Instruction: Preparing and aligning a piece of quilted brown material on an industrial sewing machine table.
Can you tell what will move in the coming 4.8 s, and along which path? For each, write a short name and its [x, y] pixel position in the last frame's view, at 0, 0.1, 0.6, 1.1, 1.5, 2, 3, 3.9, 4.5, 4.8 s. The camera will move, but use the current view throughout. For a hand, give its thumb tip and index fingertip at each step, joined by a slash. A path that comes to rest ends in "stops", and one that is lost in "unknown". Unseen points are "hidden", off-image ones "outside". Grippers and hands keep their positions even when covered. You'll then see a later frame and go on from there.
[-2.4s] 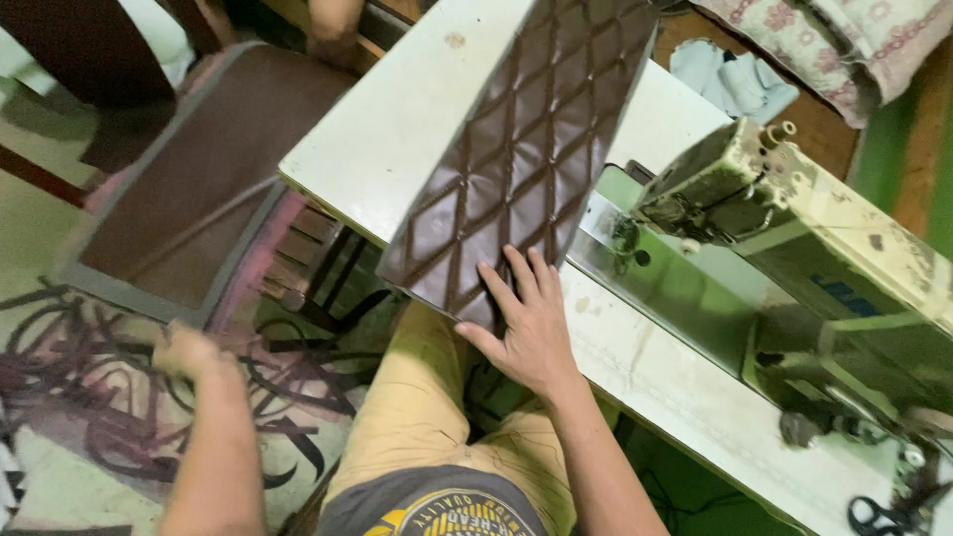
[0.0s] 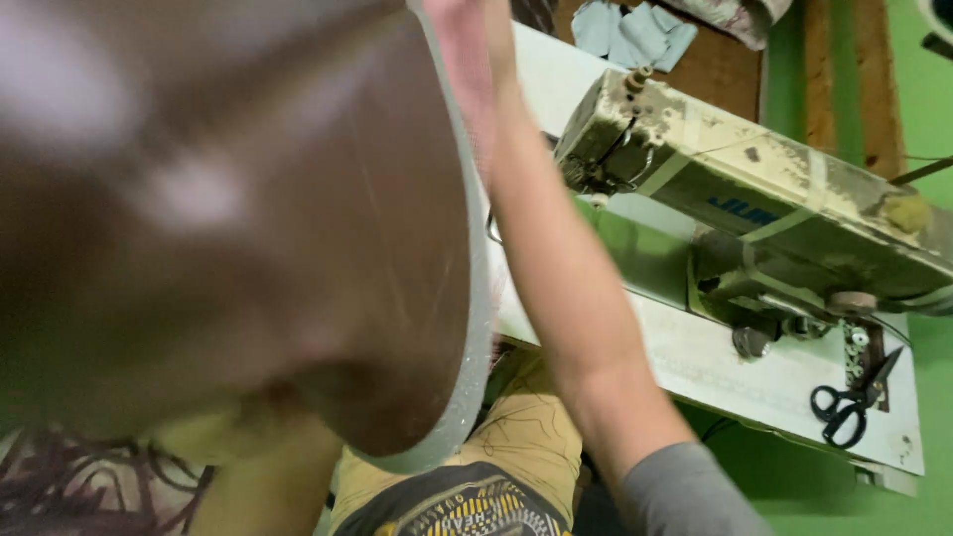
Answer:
smooth brown leather panel with gray border: [238, 201] [228, 188] [399, 176] [408, 175] [420, 165] [422, 162] [387, 158] [439, 134] [454, 132] [451, 131]
right hand: [444, 137]/[371, 184] [459, 102]/[404, 126] [509, 61]/[570, 26] [422, 272]/[441, 221] [469, 291]/[480, 245] [555, 250]/[554, 246] [546, 209]/[546, 210] [560, 268]/[554, 251] stops

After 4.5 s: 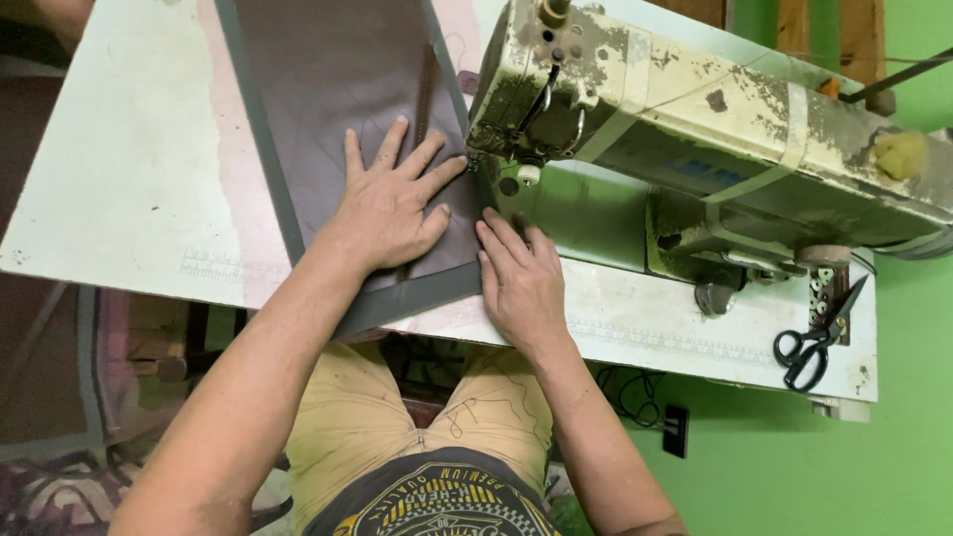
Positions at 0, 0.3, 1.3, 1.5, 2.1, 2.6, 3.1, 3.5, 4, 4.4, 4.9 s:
smooth brown leather panel with gray border: [350, 74] [345, 74] [362, 65] [355, 79] [349, 65] [347, 70] [354, 81] [344, 72] [349, 76] [363, 63] [368, 51]
left hand: [443, 215]/[462, 165] [444, 215]/[462, 167] [446, 257]/[459, 212] [441, 258]/[457, 225] [441, 258]/[451, 234] [436, 261]/[448, 241] [429, 256]/[446, 233] [428, 254]/[448, 208] [427, 251]/[449, 204] [429, 231]/[450, 180] [438, 195]/[454, 142]
right hand: [483, 252]/[476, 223] [487, 248]/[479, 223] [562, 296]/[572, 262] [691, 315]/[721, 293] [695, 292]/[722, 279] [483, 207]/[471, 190] [476, 273]/[459, 245] [489, 285]/[483, 249] [488, 283]/[489, 247] [489, 263]/[489, 226] [490, 242]/[495, 201]

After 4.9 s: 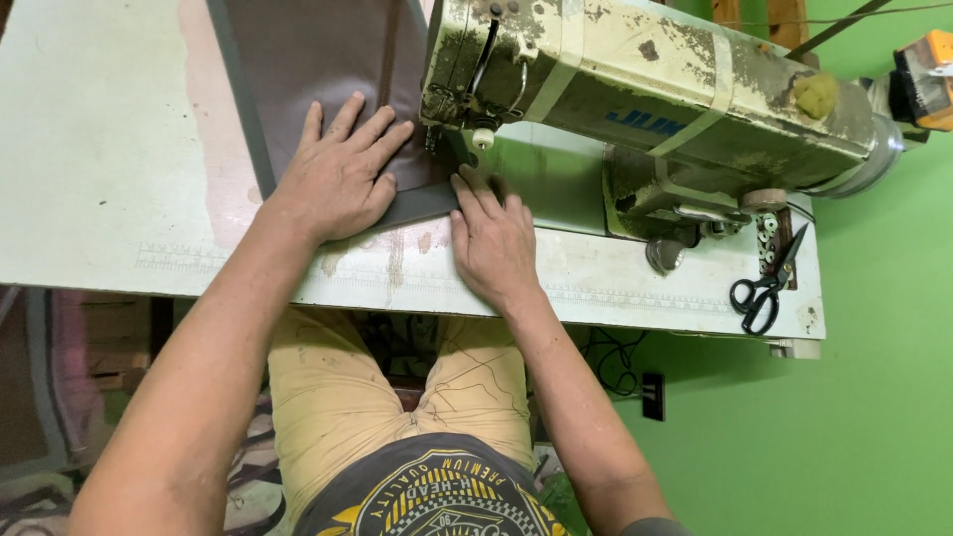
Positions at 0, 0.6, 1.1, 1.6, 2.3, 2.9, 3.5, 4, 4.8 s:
smooth brown leather panel with gray border: [316, 30] [323, 25] [317, 21] [319, 1] outside outside [156, 193] [169, 203] [191, 257]
left hand: [399, 170]/[410, 119] [392, 160]/[382, 73] [394, 148]/[394, 84] [400, 128]/[399, 65] [401, 121]/[398, 59] [396, 141]/[392, 103] [391, 175]/[392, 139] [403, 186]/[425, 156] [412, 201]/[424, 168]
right hand: [454, 214]/[456, 174] [456, 198]/[457, 160] [457, 189]/[457, 150] [461, 169]/[459, 132] [459, 160]/[461, 141] [481, 168]/[484, 165] [940, 164]/[923, 180] [887, 159]/[859, 167] [890, 137]/[879, 161]

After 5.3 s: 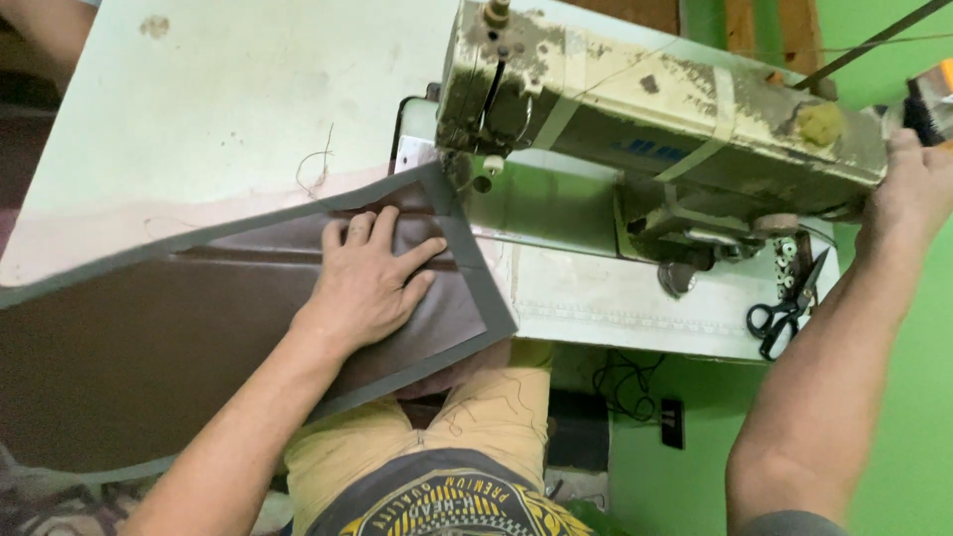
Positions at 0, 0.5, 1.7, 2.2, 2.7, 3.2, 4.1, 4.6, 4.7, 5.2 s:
smooth brown leather panel with gray border: [238, 339] [288, 360] [378, 359] [385, 356] [380, 359] [374, 352] [384, 366] [381, 352] [379, 349] [380, 326]
left hand: [434, 274]/[440, 237] [432, 239]/[419, 194] [439, 214]/[428, 187] [432, 219]/[424, 181] [430, 213]/[421, 172] [429, 214]/[418, 174] [437, 258]/[424, 207] [437, 256]/[421, 194] [437, 255]/[418, 190] [440, 237]/[411, 161]
right hand: [898, 131]/[890, 157] [909, 142]/[896, 171] [469, 243]/[463, 209] [477, 227]/[465, 197] [477, 219]/[467, 188] [475, 220]/[466, 191] [476, 223]/[469, 190] [473, 211]/[470, 179] [474, 206]/[470, 173] [483, 181]/[490, 169]

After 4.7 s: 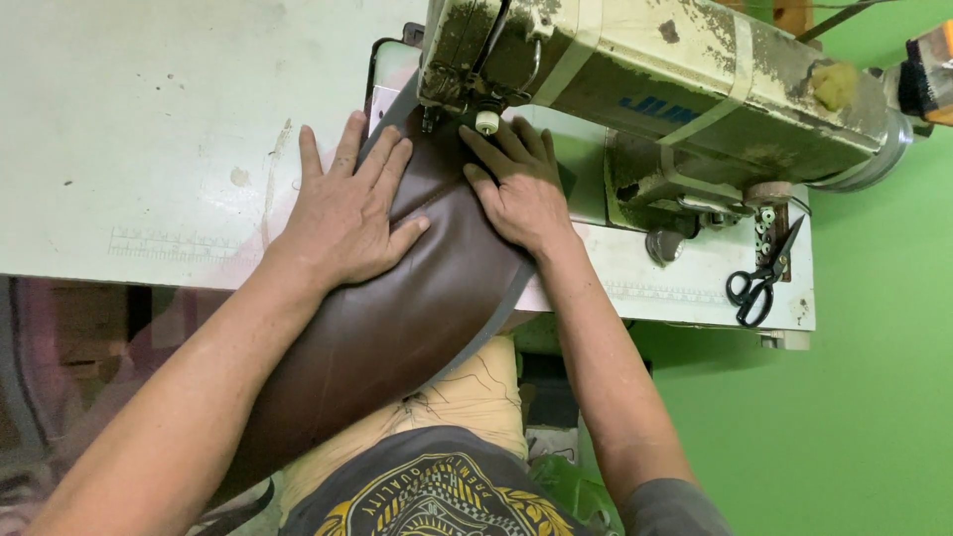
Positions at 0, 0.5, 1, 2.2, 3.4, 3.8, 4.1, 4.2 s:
smooth brown leather panel with gray border: [365, 325] [365, 301] [352, 299] [376, 346] [369, 353] [367, 355] [369, 349] [369, 344]
left hand: [428, 224]/[405, 150] [432, 204]/[397, 116] [430, 201]/[397, 116] [442, 257]/[444, 194] [395, 271]/[390, 198] [407, 275]/[407, 204] [408, 271]/[404, 203] [406, 266]/[402, 198]
right hand: [467, 169]/[462, 132] [478, 142]/[484, 128] [385, 395]/[394, 364] [648, 256]/[683, 235] [442, 272]/[415, 248] [459, 290]/[451, 252] [461, 269]/[471, 227] [464, 263]/[471, 220]

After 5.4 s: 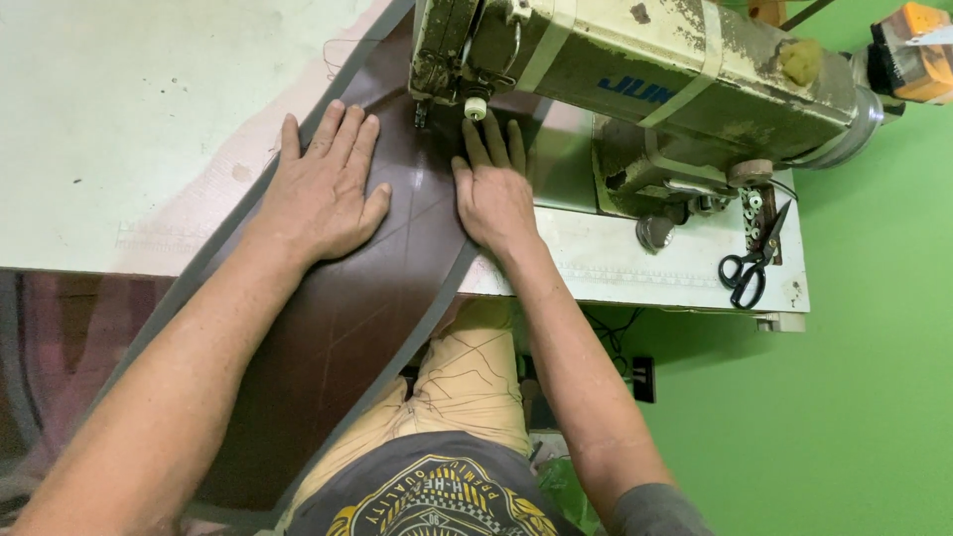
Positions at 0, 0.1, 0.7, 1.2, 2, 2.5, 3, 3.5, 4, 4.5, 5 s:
smooth brown leather panel with gray border: [357, 261] [356, 254] [358, 209] [348, 206] [338, 187] stops
left hand: [389, 192]/[373, 124] [388, 181]/[371, 115] [386, 132]/[366, 67] [400, 123]/[387, 70] [418, 237]/[427, 190] [414, 238]/[397, 189] [389, 228]/[385, 179] [389, 231]/[392, 182] [390, 233]/[402, 185] stops
right hand: [449, 163]/[465, 190] [455, 162]/[468, 169] [462, 107]/[482, 118] [472, 127]/[499, 143] [641, 232]/[660, 219] [450, 171]/[429, 145] [440, 208]/[414, 193] [452, 276]/[421, 253] [449, 233]/[440, 195] stops

